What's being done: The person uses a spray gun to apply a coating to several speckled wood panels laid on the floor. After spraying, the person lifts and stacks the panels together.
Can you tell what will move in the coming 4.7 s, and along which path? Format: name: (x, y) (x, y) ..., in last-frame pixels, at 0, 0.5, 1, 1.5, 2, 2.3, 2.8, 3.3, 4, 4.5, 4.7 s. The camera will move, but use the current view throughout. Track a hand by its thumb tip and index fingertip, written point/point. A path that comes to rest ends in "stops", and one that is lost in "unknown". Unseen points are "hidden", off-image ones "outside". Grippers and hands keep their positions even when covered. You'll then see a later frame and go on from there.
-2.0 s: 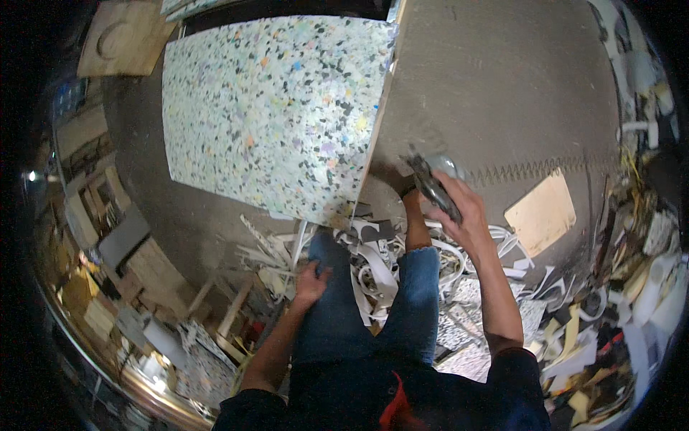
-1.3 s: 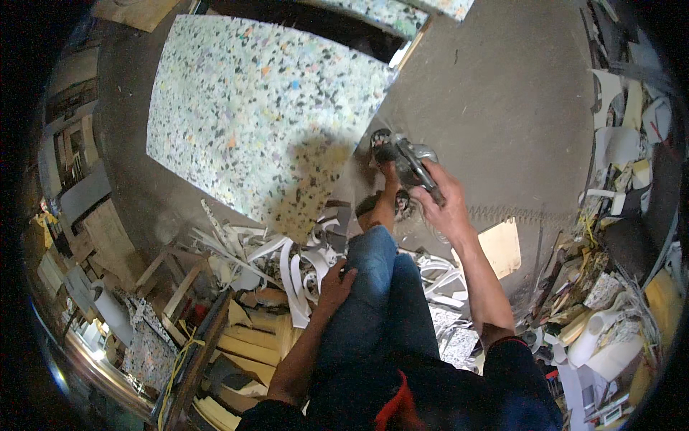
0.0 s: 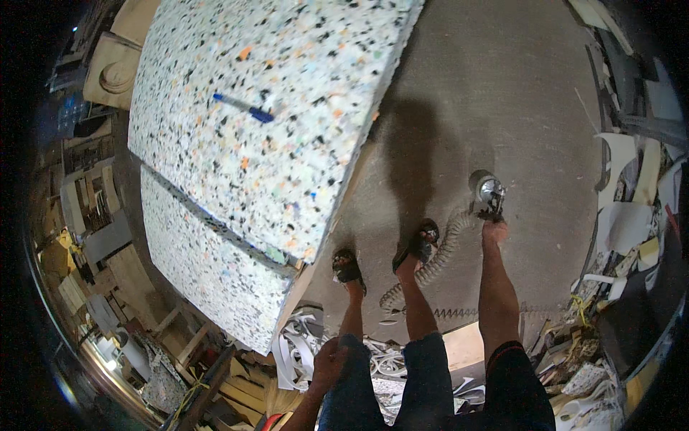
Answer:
blue pen: (243, 107) (243, 107) (251, 75) (240, 36) (280, 103) hidden hidden hidden hidden hidden hidden
speckled foam panel with orange flecks: (258, 113) (258, 113) (237, 101) (161, 163) (216, 240) (220, 234) (194, 198) (188, 267) (239, 277) (214, 292) (212, 292)
left hand: (345, 350)/(338, 340) (254, 262)/(264, 258) (185, 156)/(206, 166) (137, 229)/(143, 208) (185, 345)/(186, 330) (186, 351)/(180, 329) (180, 353)/(171, 330) (151, 335)/(158, 313) (171, 336)/(166, 314) (178, 335)/(175, 318) (180, 337)/(174, 319)
right hand: (487, 217)/(493, 218) (480, 179)/(493, 160) (275, 78)/(277, 69) (277, 53)/(285, 55) (301, 106)/(308, 91) (232, 107)/(258, 105) (155, 156)/(181, 102) (116, 295)/(89, 242) (145, 349)/(84, 275) (109, 335)/(73, 303) (107, 338)/(69, 310)

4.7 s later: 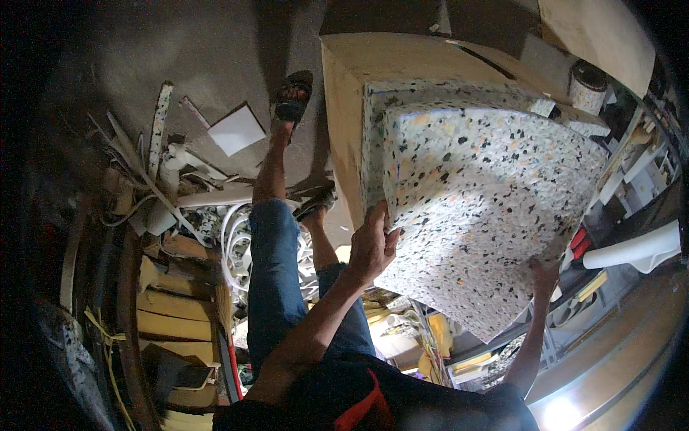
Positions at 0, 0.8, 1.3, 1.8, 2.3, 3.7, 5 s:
speckled foam panel with orange flecks: (484, 210) (488, 207) (487, 206) (487, 207) (483, 212) (496, 185) (520, 179)
left hand: (395, 233)/(382, 202) (397, 229)/(388, 198) (399, 229)/(387, 199) (402, 226)/(381, 192) (397, 224)/(378, 190) (512, 160)/(519, 111) (544, 153)/(555, 118)
right hand: (533, 259)/(553, 256) (533, 261)/(551, 257) (533, 260)/(553, 257) (535, 258)/(553, 255) (534, 256)/(551, 252) (528, 198)/(515, 202) (542, 188)/(538, 194)

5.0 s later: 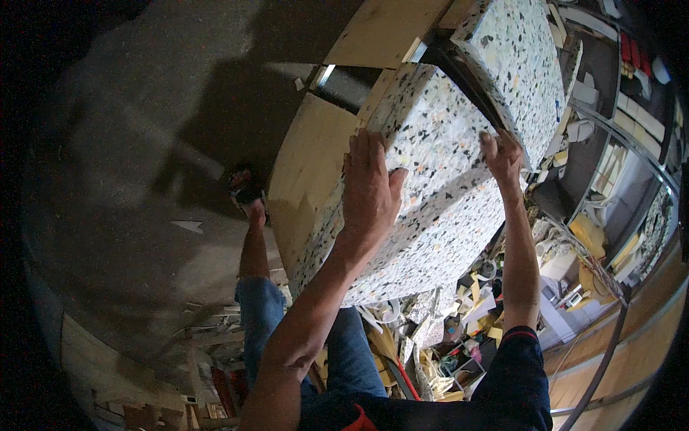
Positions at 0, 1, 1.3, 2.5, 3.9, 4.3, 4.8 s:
speckled foam panel with orange flecks: (420, 194) (421, 197) (424, 200) (435, 203) (425, 222) (394, 222) (407, 238)
left hand: (403, 171)/(374, 131) (412, 208)/(425, 173) (408, 205)/(422, 169) (376, 209)/(330, 175) (342, 248)/(315, 220) (290, 234)/(258, 202) (326, 270)/(333, 248)
right hand: (484, 134)/(494, 132) (479, 137)/(491, 140) (469, 118)/(476, 107) (437, 83)/(441, 85) (339, 222)/(346, 228) (311, 238)/(315, 229) (433, 267)/(433, 264)

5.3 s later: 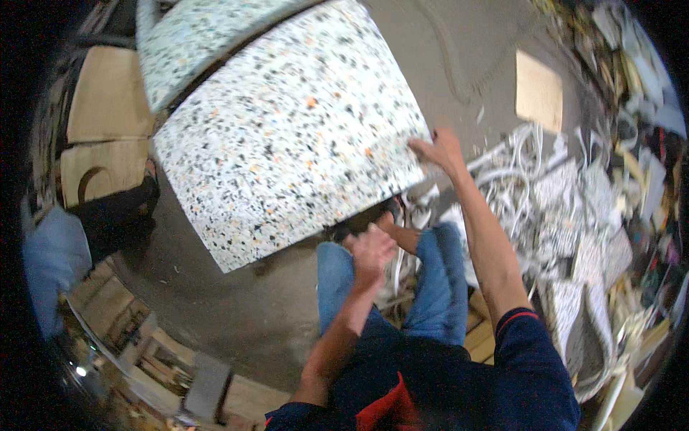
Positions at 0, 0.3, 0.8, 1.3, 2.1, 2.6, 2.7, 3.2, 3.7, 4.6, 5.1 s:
speckled foam panel with orange flecks: (291, 140) (284, 140) (294, 174) (290, 166) (318, 173) (331, 170) (336, 172) (342, 166) (365, 173) (363, 179) (350, 175)
left hand: (369, 230)/(379, 232) (393, 206)/(411, 206) (381, 190)/(375, 191) (390, 169)/(389, 172) (388, 168)/(382, 174) (410, 159)/(415, 165) (415, 160)/(418, 162) (390, 137)/(396, 139) (394, 138)/(406, 149) (396, 148)/(411, 154) (402, 145)/(412, 150)
right hand: (409, 145)/(430, 137) (414, 149)/(423, 135) (405, 145)/(400, 141) (398, 109)/(397, 89) (324, 187)/(300, 193) (321, 185)/(297, 191) (320, 187)/(295, 192) (359, 160)/(333, 177) (392, 161)/(387, 187) (399, 160)/(397, 178) (391, 161)/(377, 190)

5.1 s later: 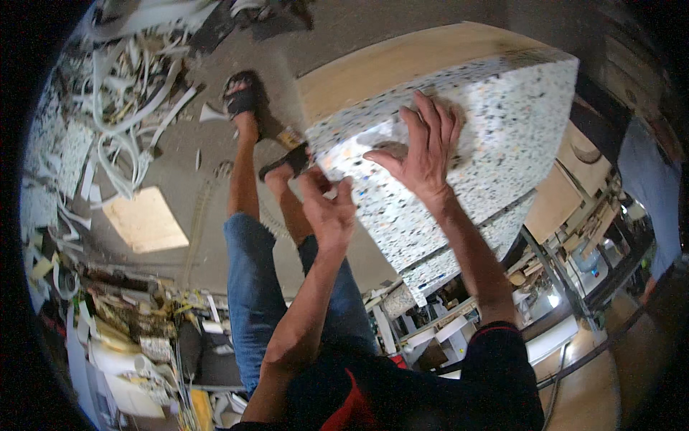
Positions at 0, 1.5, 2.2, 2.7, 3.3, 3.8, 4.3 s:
speckled foam panel with orange flecks: (452, 162) (432, 157) (436, 156) (438, 181) (448, 216) (448, 225) (441, 219)
left hand: (347, 179)/(324, 169) (368, 66)/(359, 31) (408, 151)/(440, 144) (404, 152)/(437, 143) (440, 216)/(452, 213) (432, 218)/(458, 201) (406, 210)/(432, 216)
right hand: (369, 158)/(402, 114) (385, 221)/(383, 213) (402, 247)/(385, 242) (403, 255)/(397, 252) (391, 227)/(378, 225) (395, 241)/(387, 243) (384, 230)/(375, 230)

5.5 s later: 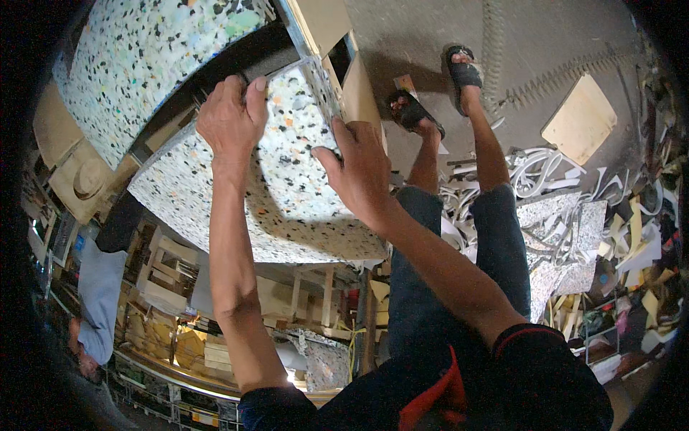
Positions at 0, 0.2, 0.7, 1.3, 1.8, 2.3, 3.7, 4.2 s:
speckled foam panel with orange flecks: (264, 178) (267, 181) (272, 185) (207, 207) (211, 194) (215, 189) (254, 211) (305, 179)
left hand: (262, 78)/(240, 97) (261, 74)/(242, 92) (261, 69)/(246, 83) (242, 142)/(219, 144) (212, 173)/(197, 190) (207, 173)/(194, 181) (213, 124)/(189, 136) (317, 137)/(295, 167)
right hand: (318, 156)/(337, 122) (334, 174)/(356, 143) (351, 211)/(372, 204) (240, 131)/(250, 112) (189, 162)/(184, 138) (194, 173)/(190, 148) (231, 131)/(192, 90) (295, 131)/(238, 126)

